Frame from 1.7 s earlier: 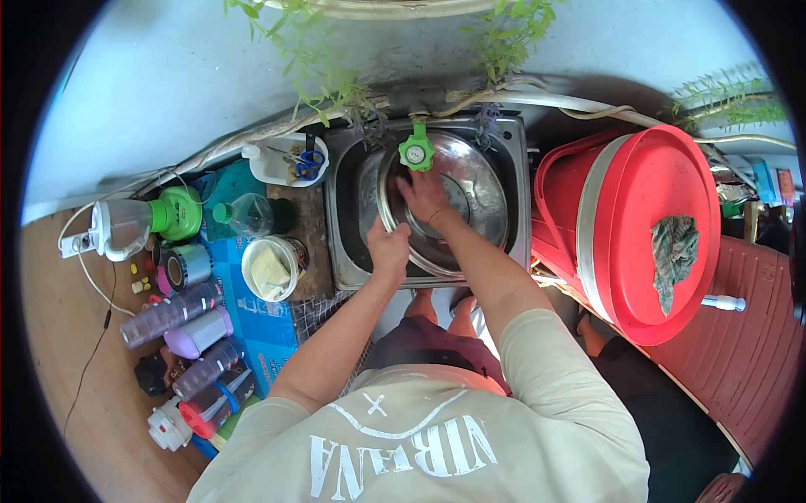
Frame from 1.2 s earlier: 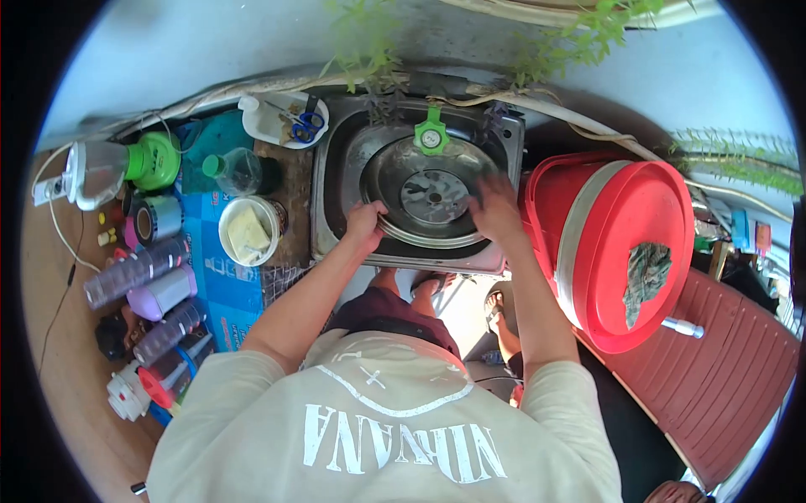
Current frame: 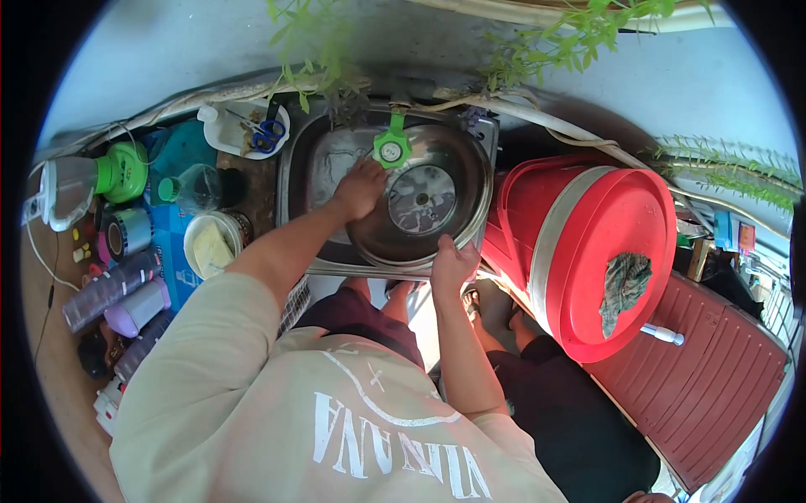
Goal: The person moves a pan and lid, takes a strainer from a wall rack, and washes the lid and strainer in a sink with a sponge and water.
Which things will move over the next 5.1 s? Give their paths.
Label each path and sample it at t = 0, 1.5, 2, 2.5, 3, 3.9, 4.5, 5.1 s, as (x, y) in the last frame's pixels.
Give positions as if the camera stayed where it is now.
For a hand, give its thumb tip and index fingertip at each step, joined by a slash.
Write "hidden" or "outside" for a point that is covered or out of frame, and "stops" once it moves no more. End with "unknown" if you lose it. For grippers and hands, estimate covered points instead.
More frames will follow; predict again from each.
steel pan lid with glass centre: (421, 197) (423, 208) (390, 213) (358, 192) (350, 185) (392, 173) (415, 176) (419, 178)
left hand: (381, 192)/(386, 169) (366, 202)/(369, 193) (339, 175)/(337, 161) (304, 190)/(297, 174) (312, 228)/(300, 210) (329, 185)/(328, 168) (350, 171)/(355, 170) (364, 182)/(363, 180)
right hand: (445, 239)/(446, 230) (447, 246)/(445, 241) (446, 245)/(448, 241) (411, 234)/(408, 231) (403, 212)/(403, 196) (441, 213)/(445, 191) (457, 234)/(467, 207) (454, 236)/(463, 215)

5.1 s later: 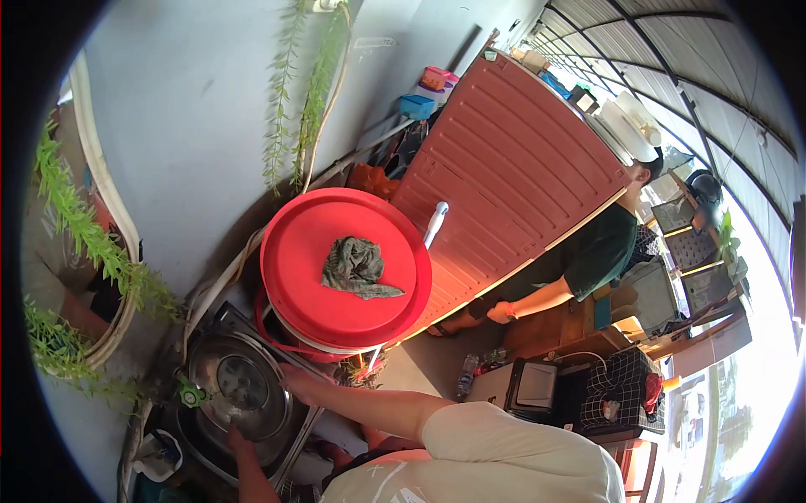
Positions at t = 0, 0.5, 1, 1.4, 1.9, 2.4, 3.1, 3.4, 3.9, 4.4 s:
steel pan lid with glass centre: (241, 384) (253, 391) (254, 402) (253, 414) (232, 422) (232, 438) (228, 447) (226, 448) (223, 443) (232, 429)
left hand: (233, 418)/(235, 417) (242, 427)/(235, 422) (253, 430)/(253, 434) (237, 441)/(236, 441) (226, 459)/(214, 453) (231, 475)/(218, 471) (225, 484)/(210, 478) (224, 486)/(208, 479) (234, 479)/(218, 472) (242, 464)/(227, 460)
right hand: (280, 385)/(270, 371) (290, 395)/(280, 383) (280, 397)/(272, 387) (286, 393)/(280, 391) (283, 401)/(278, 397) (257, 383)/(260, 389) (256, 400)/(252, 403) (253, 400)/(249, 402) (225, 395)/(234, 387) (235, 445)/(215, 425)

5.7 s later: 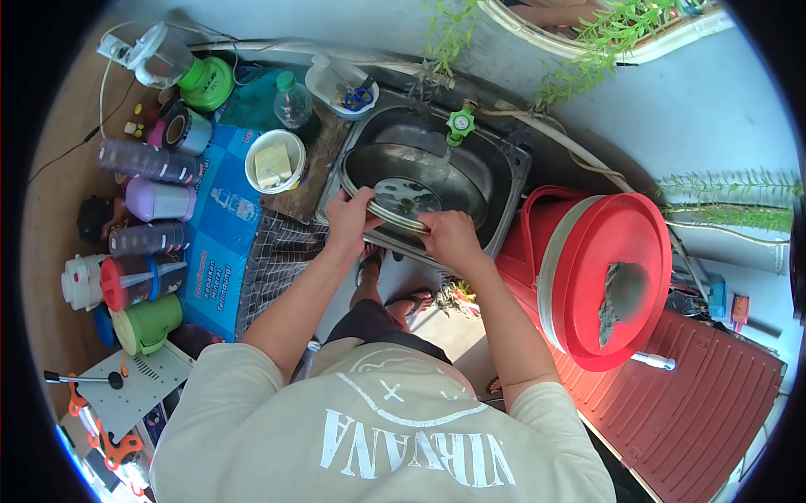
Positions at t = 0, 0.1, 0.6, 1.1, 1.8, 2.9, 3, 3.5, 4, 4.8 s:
steel pan lid with glass centre: (411, 191) (410, 192) (389, 164) (366, 147) (389, 210) (432, 184) stops
left hand: (371, 191)/(369, 189) (364, 185)/(366, 184) (348, 187)/(366, 181) (357, 187)/(374, 180) (323, 225)/(328, 223) (374, 166)/(377, 164) (377, 166)/(380, 165) (385, 171)/(388, 166) (387, 158)/(385, 162) (386, 157)/(384, 158)
right hand: (426, 232)/(424, 228) (421, 226)/(425, 222) (397, 208)/(408, 207) (388, 204)/(389, 204) (427, 236)/(423, 230) (482, 227)/(462, 222) (483, 228)/(465, 223) (486, 230)/(471, 220) (484, 229)/(471, 224) (475, 228)/(460, 222)

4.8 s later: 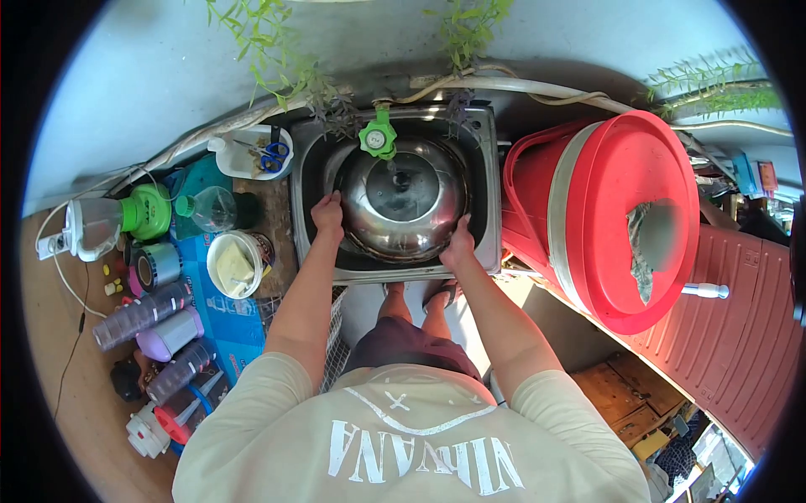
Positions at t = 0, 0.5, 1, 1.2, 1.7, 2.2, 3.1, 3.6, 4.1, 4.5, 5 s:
steel pan lid with glass centre: (403, 195) (411, 195) (409, 196) (405, 197) (402, 197) (402, 196) (404, 194) (435, 191) (471, 208) (510, 206) (609, 135)
left hand: (338, 190)/(338, 191) (390, 155)/(396, 157) (404, 166)/(405, 173) (406, 173)/(408, 178) (410, 167)/(415, 171) (414, 169)/(420, 179) (346, 197)/(353, 195) (345, 153)/(339, 142) (393, 155)/(389, 137) (380, 167)/(398, 131) (394, 110)/(377, 89)
right hand: (465, 215)/(447, 216) (473, 215)/(450, 216) (469, 214)/(448, 217) (467, 214)/(447, 215) (460, 213)/(445, 212) (461, 214)/(447, 211) (467, 197)/(447, 207) (505, 212)/(492, 209) (557, 232)/(534, 215) (609, 259)/(576, 228) (738, 265)/(692, 212)

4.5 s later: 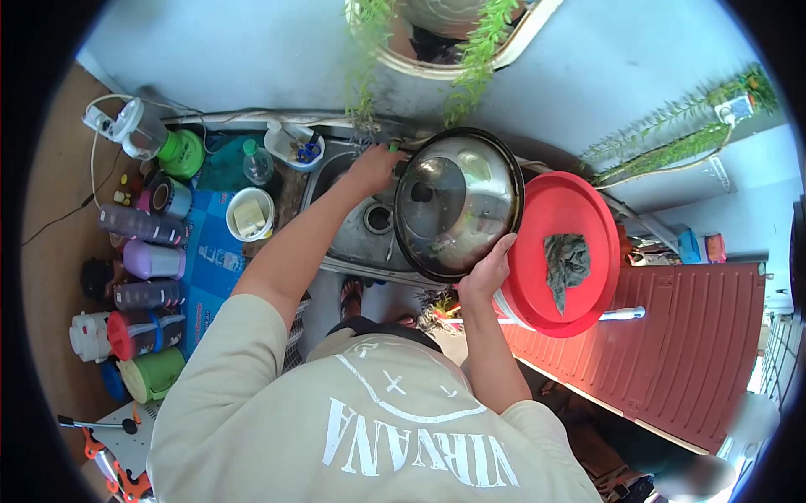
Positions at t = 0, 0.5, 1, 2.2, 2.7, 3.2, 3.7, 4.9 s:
steel pan lid with glass centre: (456, 202) (507, 155) (510, 177) (432, 224) (472, 227) (498, 187) (510, 186) (550, 224)
left hand: (386, 171)/(403, 155) (409, 132)/(402, 123) (422, 151)/(437, 162) (383, 130)/(414, 128) (407, 160)/(422, 150) (427, 138)/(433, 151) (429, 135)/(425, 144) (540, 174)/(561, 133)
right hand: (514, 238)/(498, 228) (596, 220)/(565, 201) (593, 234)/(571, 216) (534, 259)/(516, 234) (561, 239)/(561, 217) (562, 234)/(571, 183) (572, 246)/(582, 209) (588, 309)/(606, 292)

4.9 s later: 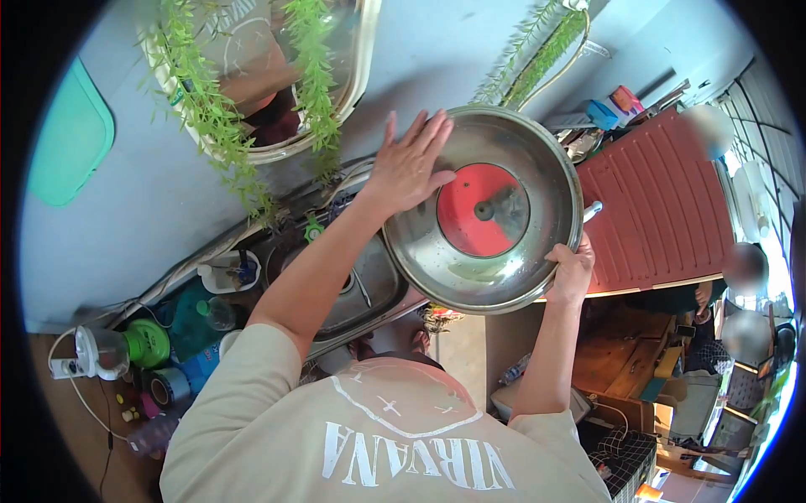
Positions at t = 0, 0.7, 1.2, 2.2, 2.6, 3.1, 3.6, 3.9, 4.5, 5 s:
steel pan lid with glass centre: (482, 210) (625, 234) (653, 373) (654, 345) (667, 299) hidden hidden hidden hidden hidden
grey-green rag: (516, 213) (516, 213) (516, 213) (559, 205) (548, 237) (547, 281) (397, 369) (316, 390) (391, 290) (392, 279)
left hand: (449, 176)/(444, 130) (404, 258)/(405, 238) (458, 255)/(457, 245) (552, 219)/(555, 212) (542, 242)/(544, 227) (535, 287)/(537, 279) (399, 381)/(394, 369) (317, 402)/(308, 390) (367, 289)/(363, 263) (323, 235)/(306, 224)
right hand: (555, 253)/(561, 232) (654, 318)/(666, 303) (672, 415)/(684, 399) (669, 360)/(675, 355) (662, 321)/(666, 323) (552, 319)/(546, 320) (410, 348)/(396, 357) (396, 326)/(378, 329) (395, 267)/(382, 265) (398, 253)/(393, 258)

